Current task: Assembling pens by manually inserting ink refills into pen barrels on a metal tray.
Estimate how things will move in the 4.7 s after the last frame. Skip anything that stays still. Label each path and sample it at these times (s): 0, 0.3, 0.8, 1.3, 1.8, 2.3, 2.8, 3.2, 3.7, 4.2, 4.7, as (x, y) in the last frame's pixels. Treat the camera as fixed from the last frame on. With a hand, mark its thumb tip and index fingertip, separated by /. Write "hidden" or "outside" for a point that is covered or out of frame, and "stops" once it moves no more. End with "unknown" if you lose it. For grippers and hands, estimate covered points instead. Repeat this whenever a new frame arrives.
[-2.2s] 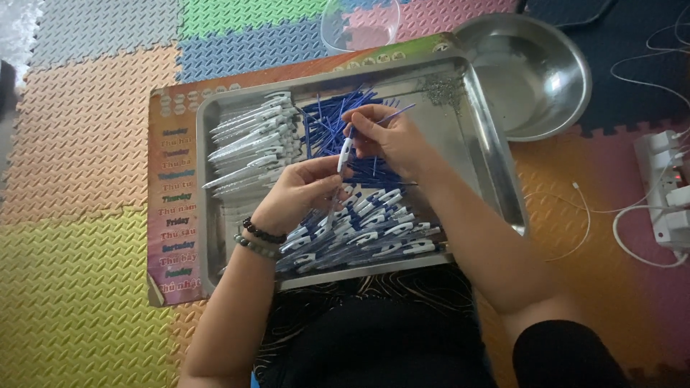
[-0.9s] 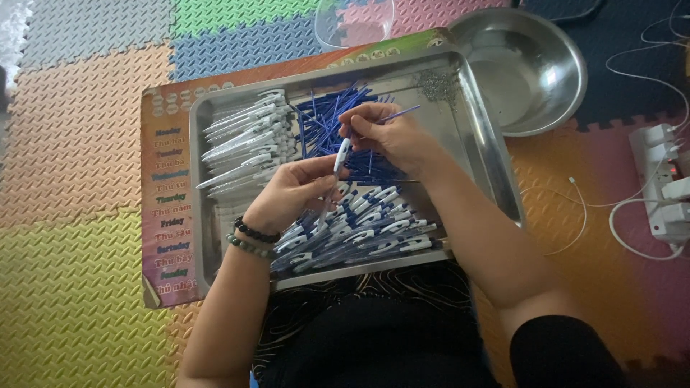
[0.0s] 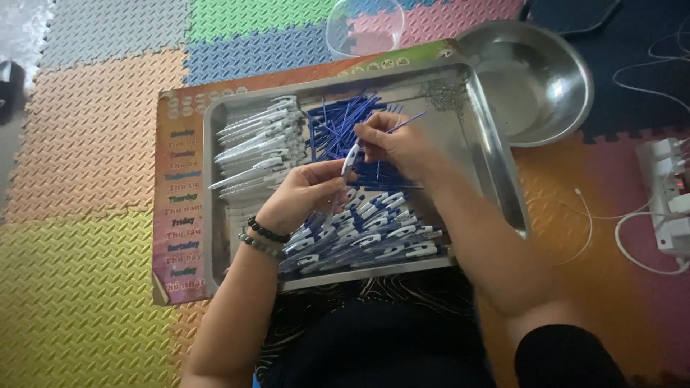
clear pen barrel with white clip: (342, 183) (342, 182) (340, 184) (340, 183) (339, 188) (334, 199) (325, 189) (320, 192) (290, 177) (280, 175) (284, 176)
blue ink refill: (397, 127) (400, 126) (397, 128) (394, 132) (419, 110) (391, 118) hidden hidden hidden hidden hidden
blue ink refill: hidden hidden hidden hidden hidden hidden (340, 147) (348, 145) (349, 142) (417, 88) (468, 73)
left hand: (338, 184)/(347, 163) (336, 184)/(346, 163) (337, 186)/(346, 164) (336, 185)/(345, 163) (338, 186)/(348, 163) (335, 193)/(343, 154) (325, 180)/(332, 141) (323, 175)/(336, 143) (301, 157)/(313, 152) (285, 153)/(296, 136) (289, 157)/(304, 132)
right hand: (357, 126)/(359, 133) (359, 126)/(357, 129) (358, 127)/(358, 133) (358, 136)/(350, 131) (378, 106)/(374, 94) (360, 122)/(375, 111) (347, 126)/(346, 149) (363, 121)/(356, 130) (360, 125)/(356, 135) (417, 80)/(417, 81) (454, 77)/(457, 79)

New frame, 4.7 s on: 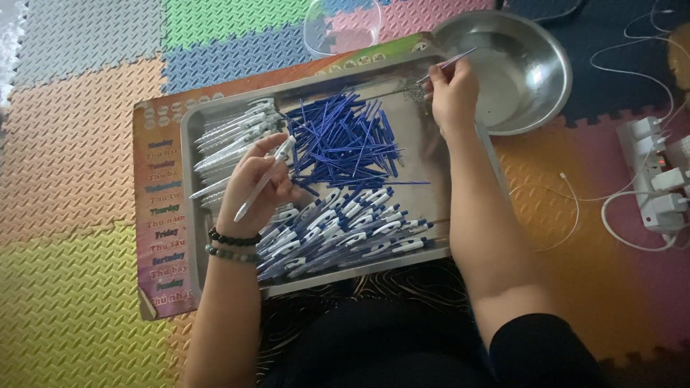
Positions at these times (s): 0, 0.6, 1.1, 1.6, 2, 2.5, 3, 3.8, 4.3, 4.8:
clear pen barrel with white clip: (265, 179) (254, 175) (231, 175) (227, 183) stops
clear pen barrel with white clip: hidden hidden hidden hidden (260, 248) (296, 158) (310, 158) (314, 156) (314, 162) (321, 171)
blue ink refill: (446, 65) (459, 58) (440, 61) (420, 64) (401, 71) (374, 88) (333, 120) (341, 121) (345, 117) (353, 118)
left hand: (270, 159)/(283, 133) (253, 156)/(264, 131) (238, 180)/(244, 169) (263, 235)/(264, 229) (275, 232)/(273, 224) (291, 157)/(295, 145) (307, 156)/(305, 134) (312, 157)/(305, 132) (311, 161)/(309, 140) (318, 170)/(316, 143)
right hand: (433, 69)/(437, 71) (445, 62)/(448, 62) (426, 65)/(429, 67) (404, 73)/(407, 72) (382, 86)/(387, 88) (360, 96)/(361, 99) (319, 137)/(322, 130) (312, 144)/(322, 133) (326, 137)/(327, 122) (332, 122)/(344, 115)

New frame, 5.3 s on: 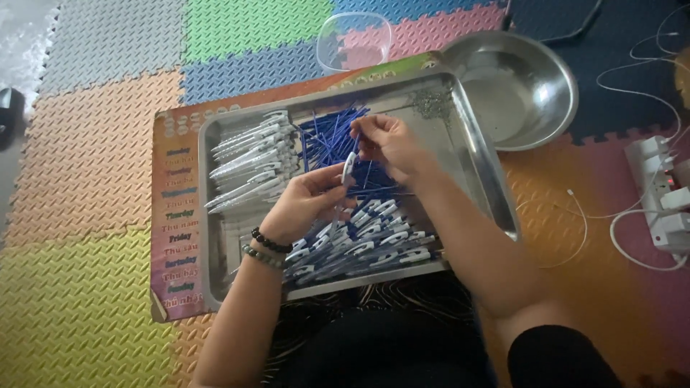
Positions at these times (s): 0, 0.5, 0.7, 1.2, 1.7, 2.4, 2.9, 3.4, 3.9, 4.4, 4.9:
clear pen barrel with white clip: (342, 192) (338, 197) (334, 195) (339, 198) (326, 197) (312, 167) (290, 159) (283, 168) (230, 154) (231, 173) (231, 173)
blue ink refill: hidden hidden hidden (361, 148) (353, 145) (344, 158) (347, 161) (445, 88) (444, 85) (409, 99) (349, 138)
left hand: (342, 191)/(345, 164) (338, 192)/(338, 157) (334, 187)/(336, 155) (336, 190)/(341, 161) (325, 181)/(330, 159) (305, 162)/(316, 166) (287, 160)/(307, 158) (279, 156)/(298, 147) (229, 159)/(228, 145) (279, 164)/(276, 149) (286, 230)/(282, 225)
right hand: (360, 115)/(356, 125) (352, 131)/(355, 131) (349, 129)/(348, 143) (381, 109)/(372, 123) (354, 132)/(352, 138) (348, 140)/(348, 150) (350, 140)/(348, 149) (450, 78)/(441, 81) (455, 74)/(445, 78) (415, 85)/(406, 87) (341, 143)/(341, 147)

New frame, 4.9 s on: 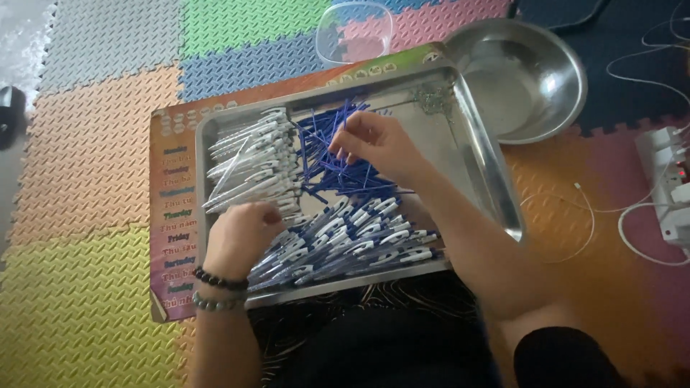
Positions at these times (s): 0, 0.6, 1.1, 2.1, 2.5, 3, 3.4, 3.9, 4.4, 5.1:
clear pen barrel with white clip: (270, 239) (308, 199) (324, 173) (327, 174) (327, 174) (325, 174) (327, 173) (336, 186) (338, 197) (319, 194)
blue ink refill: (347, 135) (372, 107) (349, 126) (354, 136) (351, 144) (348, 155) (357, 149) (352, 118) (381, 116) (371, 130)
left hand: (285, 228)/(281, 223) (307, 172)/(309, 159) (320, 176)/(314, 144) (326, 172)/(315, 143) (324, 172)/(311, 143) (322, 170)/(312, 144) (321, 170)/(313, 144) (335, 186)/(335, 155) (338, 195)/(344, 165) (319, 172)/(325, 154)
right hand: (339, 140)/(339, 144) (369, 104)/(364, 104) (333, 141)/(338, 135) (328, 156)/(333, 147) (328, 160)/(333, 151) (327, 170)/(319, 169) (329, 159)/(331, 153) (340, 132)/(343, 145) (357, 115)/(353, 125) (346, 132)/(345, 143)

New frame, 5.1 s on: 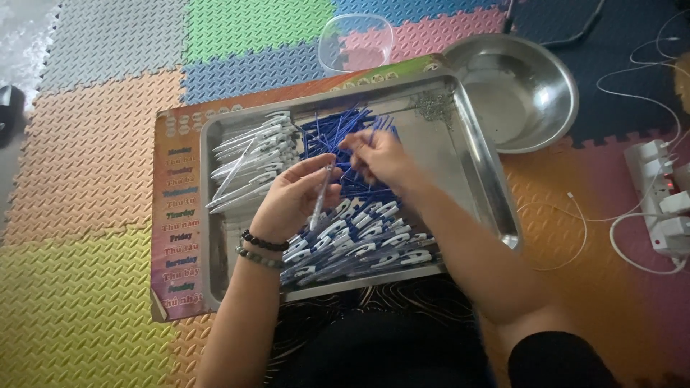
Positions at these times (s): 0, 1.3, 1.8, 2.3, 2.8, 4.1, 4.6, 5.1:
clear pen barrel with white clip: (321, 196) (302, 200) (300, 198) (245, 160) (241, 175) (256, 171) hidden hidden
blue ink refill: hidden (390, 126) (352, 129) (424, 92) (468, 82) (462, 74) stops
left hand: (321, 174)/(327, 157) (313, 172)/(327, 156) (310, 169)/(324, 150) (257, 150)/(268, 143) (229, 152)/(239, 134) (301, 195)/(279, 158) (299, 188)/(287, 151) (279, 206)/(281, 204)
right hand: (349, 136)/(347, 146) (370, 115)/(366, 125) (345, 132)/(345, 143) (411, 90)/(413, 95) (458, 85)/(459, 86) (447, 80)/(448, 81) stops

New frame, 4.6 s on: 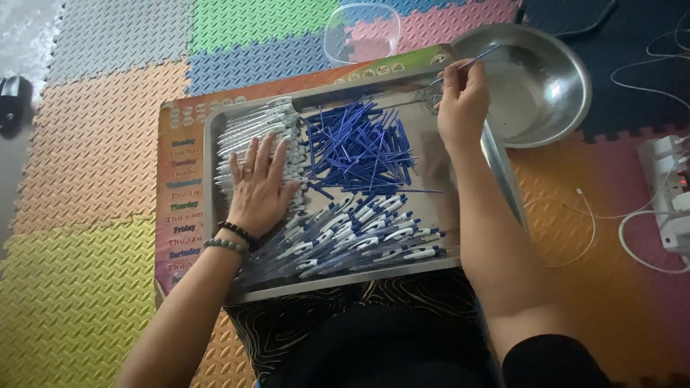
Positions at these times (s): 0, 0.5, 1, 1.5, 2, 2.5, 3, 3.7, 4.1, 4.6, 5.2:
clear pen barrel with white clip: hidden hidden (298, 156) (328, 158) (331, 159) (333, 158) (343, 166) (342, 192) (332, 194) stops
blue ink refill: (467, 64) (465, 60) (403, 93) (358, 117) (361, 122) (362, 124) (386, 106) (369, 124) hidden hidden hidden
left hand: (297, 179)/(285, 140) (276, 197)/(278, 194) (296, 165)/(294, 142) (325, 155)/(324, 132) (325, 156)/(327, 132) (328, 155)/(328, 130) (340, 165)/(341, 139) (342, 186)/(351, 153) (329, 185)/(341, 150) (328, 185)/(341, 147) (327, 177)/(339, 147)
right hand: (449, 69)/(450, 70) (448, 64)/(449, 66) (384, 100)/(390, 96) (336, 132)/(342, 127) (332, 142)/(339, 130) (336, 142)/(345, 131) (364, 118)/(360, 118) (381, 94)/(374, 100) (371, 103)/(375, 106) (341, 133)/(348, 144) (358, 117)/(355, 128)

